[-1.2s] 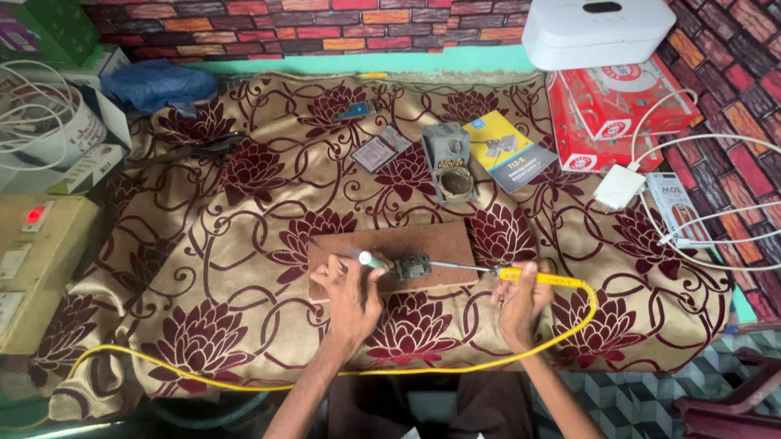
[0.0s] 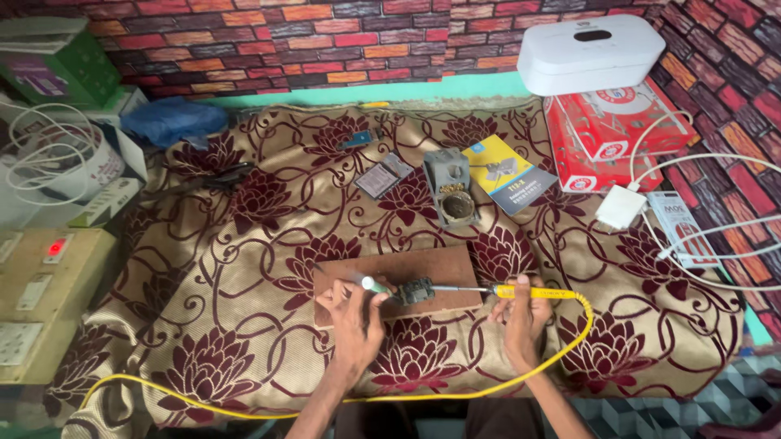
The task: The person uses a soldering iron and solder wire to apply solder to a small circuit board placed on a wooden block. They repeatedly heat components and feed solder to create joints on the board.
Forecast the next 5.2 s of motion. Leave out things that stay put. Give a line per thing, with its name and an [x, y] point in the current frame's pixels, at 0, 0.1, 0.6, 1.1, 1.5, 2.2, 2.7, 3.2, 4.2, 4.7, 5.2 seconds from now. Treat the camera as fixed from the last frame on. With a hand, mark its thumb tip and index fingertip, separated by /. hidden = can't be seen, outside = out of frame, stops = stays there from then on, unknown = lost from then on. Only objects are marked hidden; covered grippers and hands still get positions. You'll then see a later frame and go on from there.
yellow soldering iron: [505, 291] [503, 291] [502, 290] [510, 292] [509, 293] [504, 292] [510, 292] [510, 299] [511, 294] [495, 306] [495, 303]
right hand: [522, 278]/[508, 289] [521, 279]/[506, 289] [519, 280]/[505, 288] [531, 281]/[515, 288] [530, 282]/[516, 289] [522, 279]/[509, 287] [529, 282]/[515, 289] [530, 286]/[518, 294] [530, 284]/[516, 292] [508, 303]/[501, 303] [507, 298]/[501, 301]

